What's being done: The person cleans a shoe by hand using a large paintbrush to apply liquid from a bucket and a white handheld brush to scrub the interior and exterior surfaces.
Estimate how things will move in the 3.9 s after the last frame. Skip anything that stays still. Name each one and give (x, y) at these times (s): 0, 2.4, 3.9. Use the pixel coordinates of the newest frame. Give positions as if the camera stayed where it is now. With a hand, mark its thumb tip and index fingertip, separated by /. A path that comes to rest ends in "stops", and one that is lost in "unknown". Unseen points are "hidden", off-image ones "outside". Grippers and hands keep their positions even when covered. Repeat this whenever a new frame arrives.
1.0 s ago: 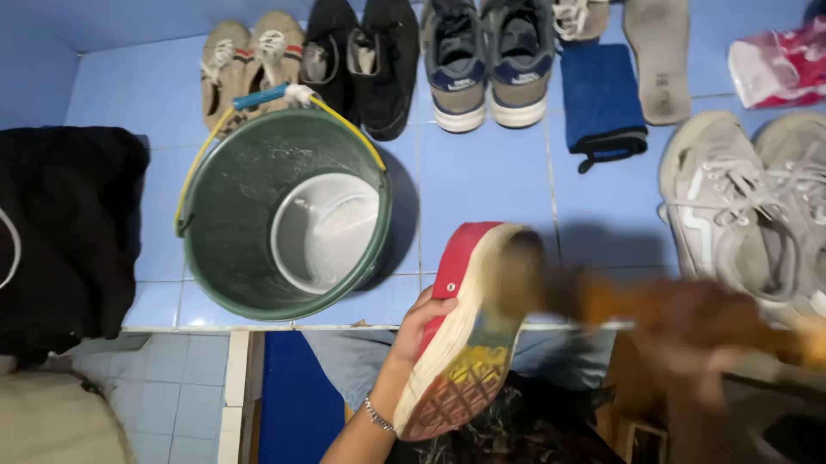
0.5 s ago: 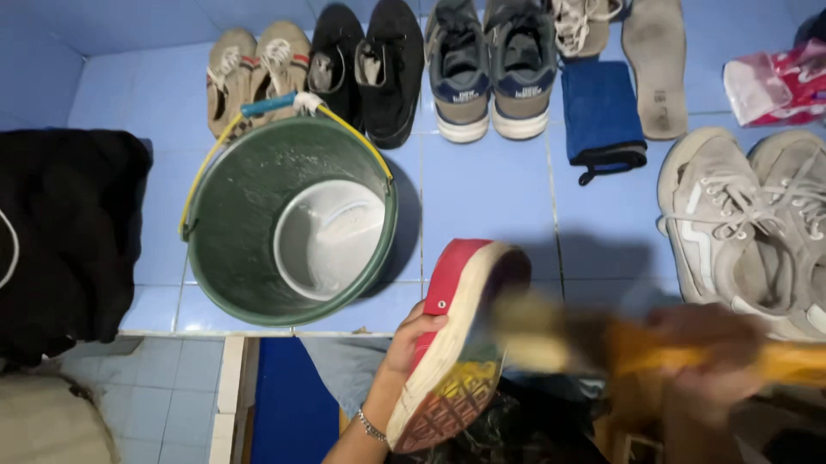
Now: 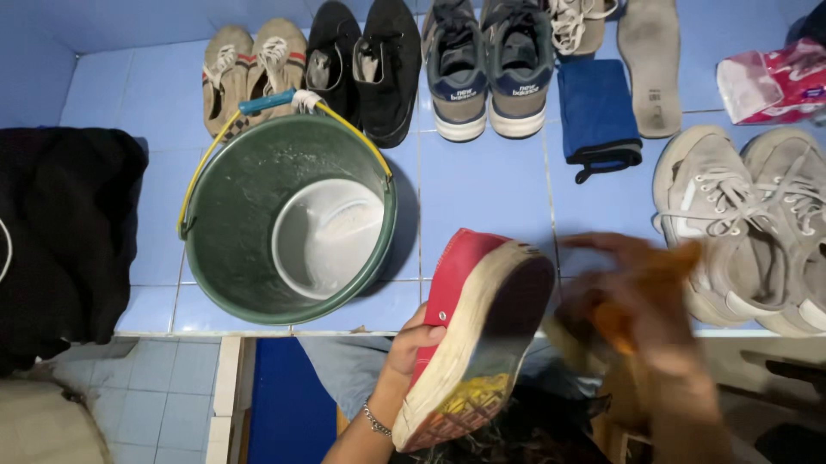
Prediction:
red canvas sneaker: (471, 338) (466, 289) (484, 290)
large wooden-handled paintbrush: (613, 309) hidden (540, 285)
left hand: (445, 342)/(469, 315) (465, 357)/(440, 302) (465, 317)/(471, 308)
right hand: (611, 305)/(598, 243) (580, 266)/(578, 265) (524, 301)/(513, 286)

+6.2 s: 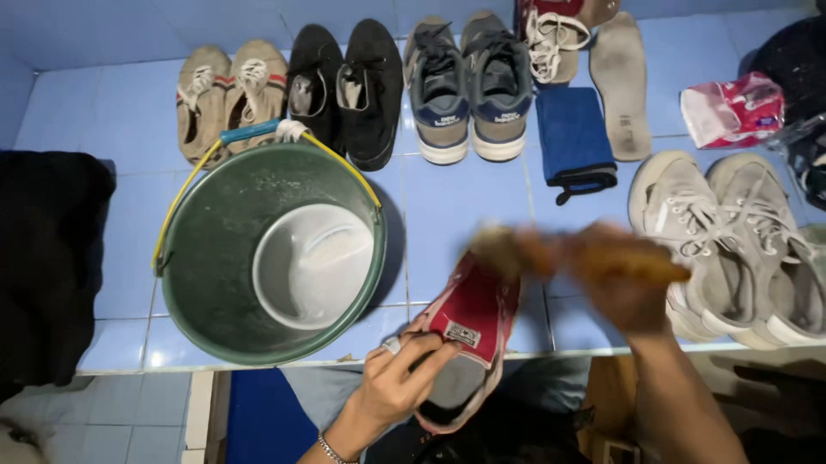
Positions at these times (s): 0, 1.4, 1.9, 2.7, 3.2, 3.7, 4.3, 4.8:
red canvas sneaker: (467, 333) (477, 325) (483, 292) (467, 296) (485, 285) (477, 290) stops
large wooden-handled paintbrush: (568, 255) outside (818, 256) stops
left hand: (434, 364)/(459, 353) (430, 331)/(434, 326) (455, 279)/(457, 279) (434, 304)/(424, 261) (435, 305)/(443, 258) (442, 309)/(436, 259) (438, 289)/(436, 247) (448, 232)/(452, 234)
right hand: (564, 266)/(574, 271) outside unknown

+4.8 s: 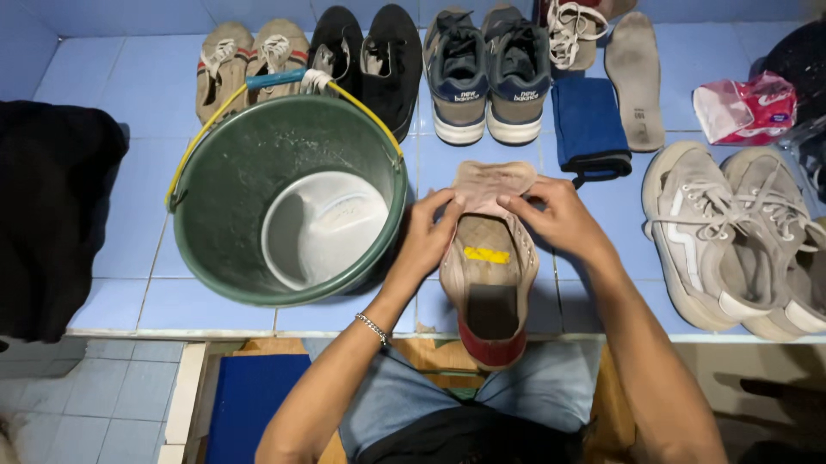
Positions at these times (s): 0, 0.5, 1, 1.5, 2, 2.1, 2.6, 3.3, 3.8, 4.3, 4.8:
red canvas sneaker: (490, 264) (490, 256) (498, 257) (495, 256) (518, 265) (528, 267) (512, 291) (519, 271) (525, 260) (548, 239) (500, 250)
left hand: (464, 209)/(468, 212) (457, 197)/(470, 202) (464, 198)/(467, 212) (461, 199)/(463, 210) (453, 215)/(440, 180) (459, 240)/(426, 196) (475, 307)/(440, 248) (464, 273)/(423, 246) (456, 254)/(430, 242) (436, 238)/(450, 230) (457, 211)/(439, 193)
right hand: (505, 211)/(513, 219) (503, 191)/(519, 211) (493, 199)/(508, 154) (499, 181)/(502, 176) (557, 277)/(548, 284) (561, 289)/(546, 265) (640, 264)/(586, 250) (569, 310)/(555, 294) (564, 278)/(549, 245) (590, 247)/(575, 212) (476, 306)/(488, 293)

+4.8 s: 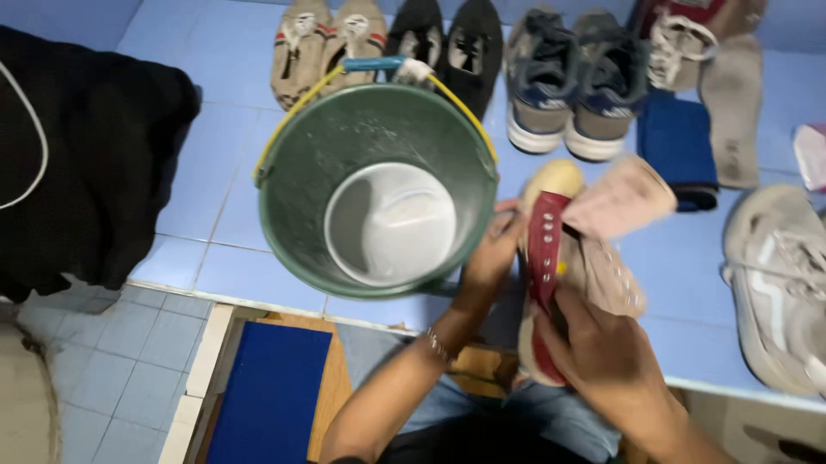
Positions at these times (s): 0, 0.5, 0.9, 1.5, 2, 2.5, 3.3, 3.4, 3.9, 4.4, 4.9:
red canvas sneaker: (574, 268) (516, 263) stops
white handheld scrub brush: (410, 210) (410, 210) (409, 213) (406, 217) (398, 241) (376, 222) (387, 234) (391, 237) (387, 239) (381, 227) (389, 233)
left hand: (528, 219)/(507, 197) (333, 348)/(330, 339) (322, 296)/(327, 261) (323, 296)/(334, 262) (315, 296)/(329, 264) (316, 297)/(334, 265) (327, 302)/(333, 270) stops
right hand: (539, 322)/(553, 311) (501, 238)/(479, 218) (408, 217)/(407, 187) (424, 243)/(412, 220) (426, 257)/(381, 225) (361, 239)/(365, 223) (372, 265)/(381, 253) (376, 251)/(375, 236) (373, 248)/(373, 236) (371, 254)/(371, 247) (370, 263)/(389, 253)

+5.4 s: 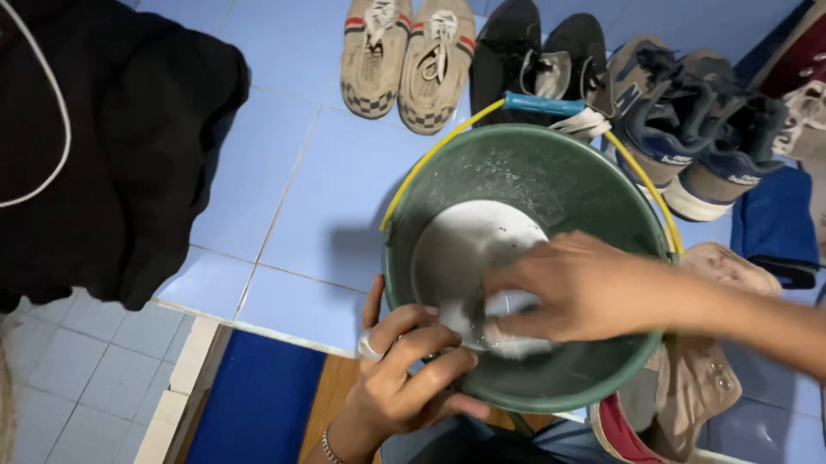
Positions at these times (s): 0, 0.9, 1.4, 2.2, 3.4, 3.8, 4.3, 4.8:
white handheld scrub brush: (511, 307) (512, 316) (510, 309) (522, 321) (517, 296) (541, 311) (623, 342) (822, 257)
left hand: (483, 424)/(468, 361) (484, 423)/(471, 361) (482, 425)/(469, 360) (482, 426)/(467, 362) (486, 423)/(467, 359) (485, 416)/(474, 365) outside (640, 400)/(611, 333)
right hand: (498, 321)/(488, 304) (504, 346)/(506, 328) (503, 343)/(502, 327) (503, 338)/(505, 321) (508, 335)/(514, 321) (540, 291)/(548, 303) (637, 313)/(650, 313) outside

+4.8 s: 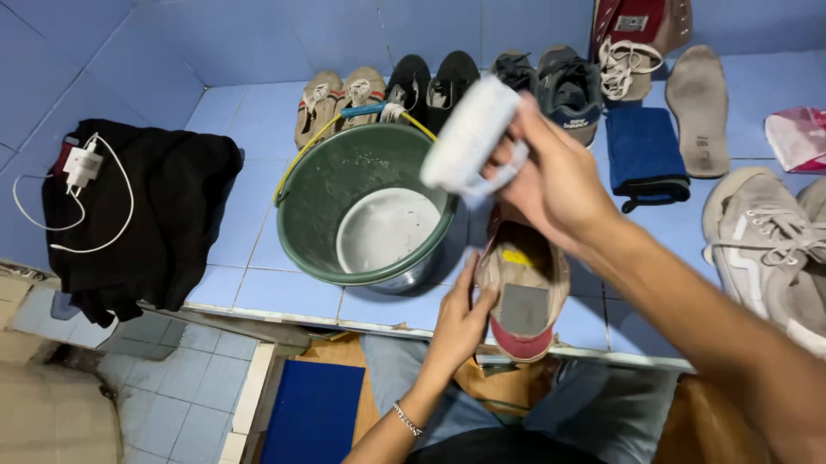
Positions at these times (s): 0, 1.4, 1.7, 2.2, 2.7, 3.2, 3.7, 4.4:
red canvas sneaker: (523, 277) (545, 301) (551, 310) (544, 317) (547, 327) (547, 322) (550, 319) (563, 326)
white handheld scrub brush: (475, 139) (529, 262) (502, 245) (500, 236) (491, 244) (506, 228) (517, 218) (518, 237)
left hand: (495, 296)/(477, 257) (519, 203)/(526, 219) (500, 221)/(510, 237) (498, 241)/(510, 248) (494, 288)/(513, 278) (505, 286)/(507, 288) (508, 265)/(511, 272) (517, 295)/(521, 290)
right hand: (522, 119)/(493, 123) (522, 275)/(534, 267) (497, 261)/(508, 246) (497, 243)/(514, 229) (484, 249)/(508, 235) (495, 249)/(516, 233) (500, 239)/(527, 227) (522, 224)/(551, 236)

